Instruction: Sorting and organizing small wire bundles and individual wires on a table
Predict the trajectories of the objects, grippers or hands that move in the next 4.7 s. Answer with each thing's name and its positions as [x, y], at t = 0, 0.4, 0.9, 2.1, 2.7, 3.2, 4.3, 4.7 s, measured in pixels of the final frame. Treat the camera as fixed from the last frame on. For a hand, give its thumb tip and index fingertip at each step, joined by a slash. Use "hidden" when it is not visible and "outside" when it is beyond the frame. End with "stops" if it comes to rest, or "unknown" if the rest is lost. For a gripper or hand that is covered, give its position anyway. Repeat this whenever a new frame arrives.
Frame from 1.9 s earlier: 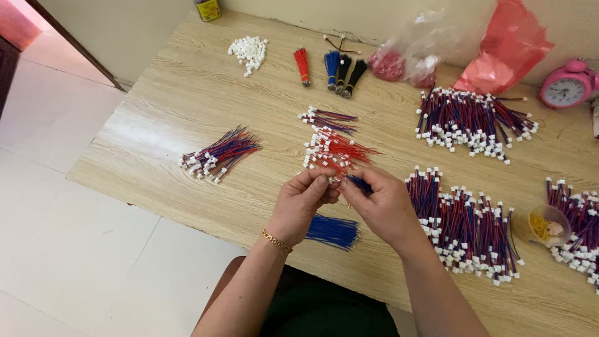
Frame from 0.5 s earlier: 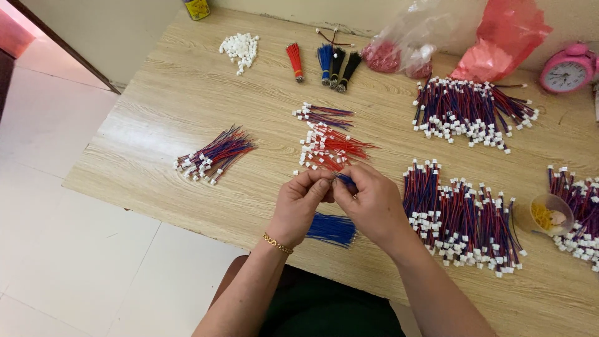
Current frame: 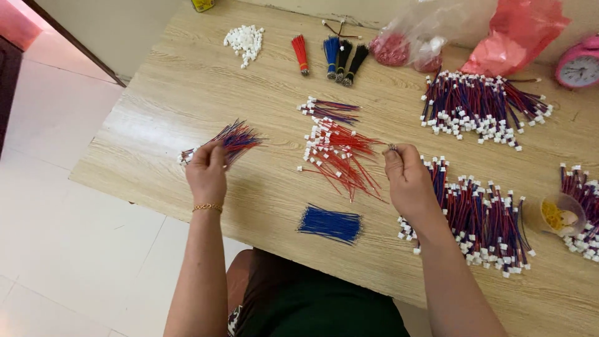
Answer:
small bunch of blue wires: [392, 150] [374, 160] [367, 172] [358, 177] [355, 177] [348, 177] [376, 165] [368, 174]
red wire with white connector: [320, 175] [320, 175] [324, 167] [337, 175] [339, 176] [335, 177] hidden hidden
left hand: [220, 149]/[222, 144] [297, 167]/[298, 159] [305, 165]/[303, 162] [328, 174]/[332, 165] [330, 177]/[332, 166] [329, 178]/[330, 167] [309, 166]/[309, 157] [305, 166]/[307, 159]
right hand: [390, 153]/[385, 161] [370, 163]/[369, 164] [350, 172]/[348, 171] [345, 178]/[344, 173] [343, 182]/[347, 181] [337, 180]/[342, 179] [369, 168]/[367, 165] [355, 172]/[353, 173]

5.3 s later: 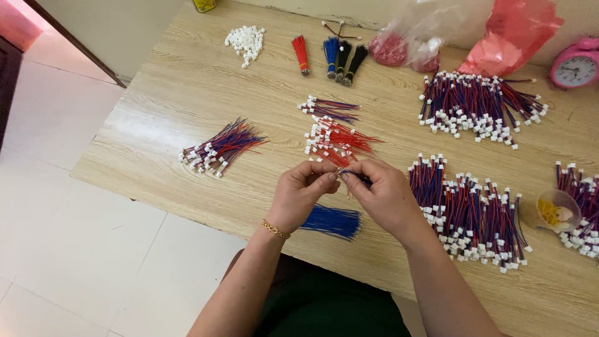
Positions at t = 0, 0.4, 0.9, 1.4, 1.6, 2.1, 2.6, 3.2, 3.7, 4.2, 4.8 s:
small bunch of blue wires: [358, 176] [360, 171] [355, 169] [352, 175] [351, 175] [348, 176] [390, 152] [379, 167] [358, 173] stops
red wire with white connector: [341, 171] [349, 166] [340, 170] [338, 175] [338, 176] [337, 174] [234, 147] hidden hidden hidden hidden
left hand: [334, 176]/[334, 169] [332, 177]/[332, 167] [331, 178]/[332, 163] [331, 180]/[333, 165] [333, 180]/[335, 165] [336, 179]/[337, 167] [224, 151]/[221, 142] [313, 164]/[314, 159] [324, 172]/[325, 162] [329, 174]/[331, 169] [327, 174]/[333, 167]
right hand: [345, 177]/[344, 173] [348, 173]/[347, 172] [346, 169]/[349, 163] [343, 180]/[348, 173] [345, 181]/[348, 173] [339, 181]/[342, 175] [387, 151]/[385, 158] [366, 164]/[364, 166] [342, 173]/[340, 174] [344, 179]/[342, 176] [343, 180]/[345, 181]

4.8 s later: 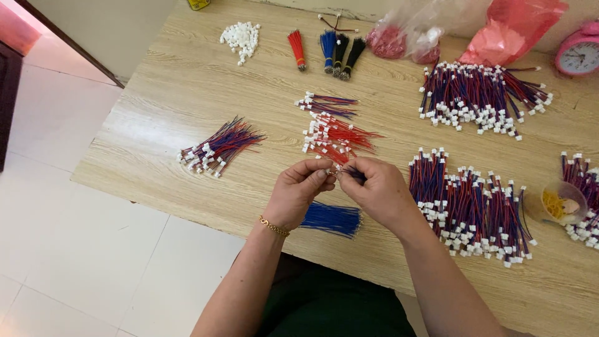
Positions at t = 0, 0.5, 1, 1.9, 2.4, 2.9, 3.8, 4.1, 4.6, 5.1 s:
small bunch of blue wires: [355, 174] [350, 174] [380, 155] [365, 169] [352, 171] [352, 171] [355, 174] [355, 173] [344, 177] [375, 157]
red wire with white connector: [334, 171] [334, 170] [261, 145] hidden hidden hidden hidden hidden hidden hidden
red wire with white connector: hidden hidden hidden [330, 168] [328, 170] [333, 171] [334, 172] [334, 171] [328, 176] [225, 149]
left hand: [324, 172]/[330, 164] [326, 174]/[331, 166] [238, 151]/[237, 145] [320, 163]/[315, 163] [316, 172]/[318, 164] [325, 174]/[328, 164] [325, 175]/[328, 165] [327, 177]/[330, 167] [321, 179]/[322, 170] [221, 154]/[214, 143]
right hand: [340, 178]/[342, 179] [336, 176]/[340, 180] [367, 153]/[364, 154] [353, 170]/[351, 168] [337, 172]/[337, 168] [338, 173]/[341, 170] [336, 179]/[342, 176] [338, 177]/[342, 176] [330, 180]/[331, 176] [370, 158]/[370, 159]

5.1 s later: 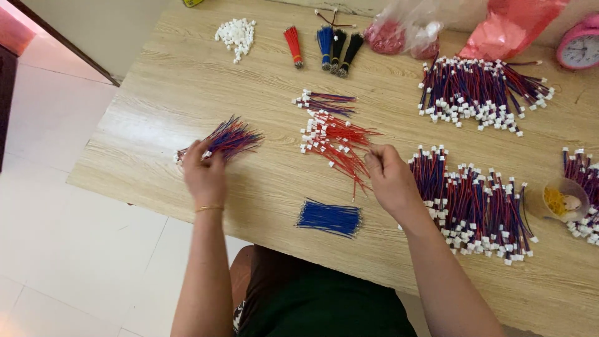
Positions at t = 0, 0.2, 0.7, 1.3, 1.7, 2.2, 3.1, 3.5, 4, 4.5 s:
small bunch of blue wires: [374, 155] [373, 162] [375, 167] [358, 173] [354, 172] [353, 173] [350, 174] [348, 173] [356, 172] [348, 171]
red wire with white connector: [348, 175] [348, 175] [349, 171] [336, 174] [340, 178] [340, 178] [339, 178] stops
left hand: [218, 154]/[211, 143] [293, 159]/[293, 150] [339, 168]/[336, 157] [330, 173]/[328, 162] stops
right hand: [369, 156]/[369, 157] [361, 162]/[360, 162] [363, 165]/[362, 166] [344, 173]/[343, 170] [340, 171]/[341, 168] [338, 175]/[342, 173] [339, 175]/[343, 176] [338, 175]/[344, 176] [340, 176]/[344, 177] [334, 175]/[338, 177]

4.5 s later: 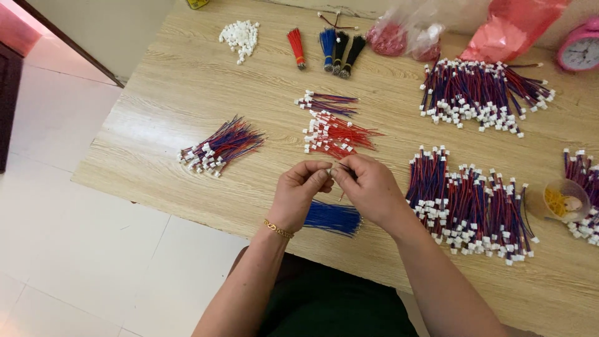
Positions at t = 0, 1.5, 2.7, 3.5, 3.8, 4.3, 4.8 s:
small bunch of blue wires: [347, 170] [402, 157] [376, 153] [365, 149] [357, 151] hidden hidden
red wire with white connector: hidden [365, 130] [348, 148] [345, 155] [343, 160] [229, 141] hidden
left hand: [325, 172]/[329, 165] [346, 124]/[349, 122] [335, 147]/[340, 136] [331, 146]/[336, 137] [331, 149]/[335, 140] [219, 143]/[217, 138] [259, 162]/[243, 141]
right hand: [334, 174]/[337, 177] [392, 155]/[388, 152] [354, 149]/[358, 153] [348, 147]/[355, 151] [339, 148]/[346, 155] [339, 190]/[339, 188] [322, 218]/[327, 201]

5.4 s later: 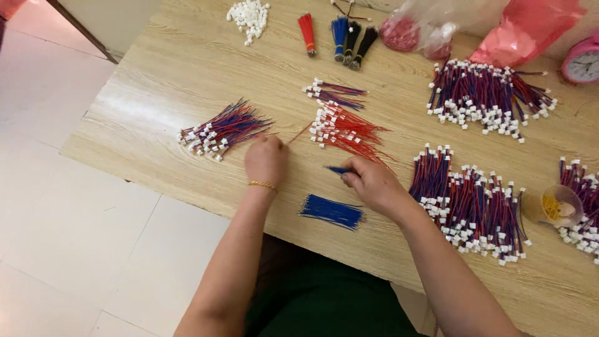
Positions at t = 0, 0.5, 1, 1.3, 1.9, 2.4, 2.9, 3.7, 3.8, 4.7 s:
small bunch of blue wires: [341, 170] [338, 168] [359, 162] [358, 159] [368, 155] [369, 156] [367, 155] [361, 155] [358, 155] [395, 145]
red and blue wire pair with white connector: [290, 139] [252, 144] [252, 144] [252, 144] [252, 144] [252, 144] [252, 144] [252, 144] [252, 144] hidden
red wire with white connector: hidden hidden hidden [337, 148] [336, 144] [344, 152] [345, 152] [343, 153] [341, 153] [245, 130]
left hand: [282, 148]/[277, 148] [301, 137]/[305, 124] [309, 148]/[310, 139] [327, 149]/[321, 141] [318, 144]/[320, 140] [336, 153]/[339, 148] [331, 148]/[338, 145] [332, 150]/[339, 149] [329, 149]/[337, 148] [242, 134]/[238, 120]
right hand: [345, 178]/[341, 173] [342, 174]/[337, 171] [355, 168]/[346, 160] [354, 166]/[346, 162] [350, 156]/[349, 152] [348, 156]/[350, 151] [352, 154]/[354, 155] [350, 154]/[355, 157] [345, 157]/[351, 158] [383, 142]/[383, 141]

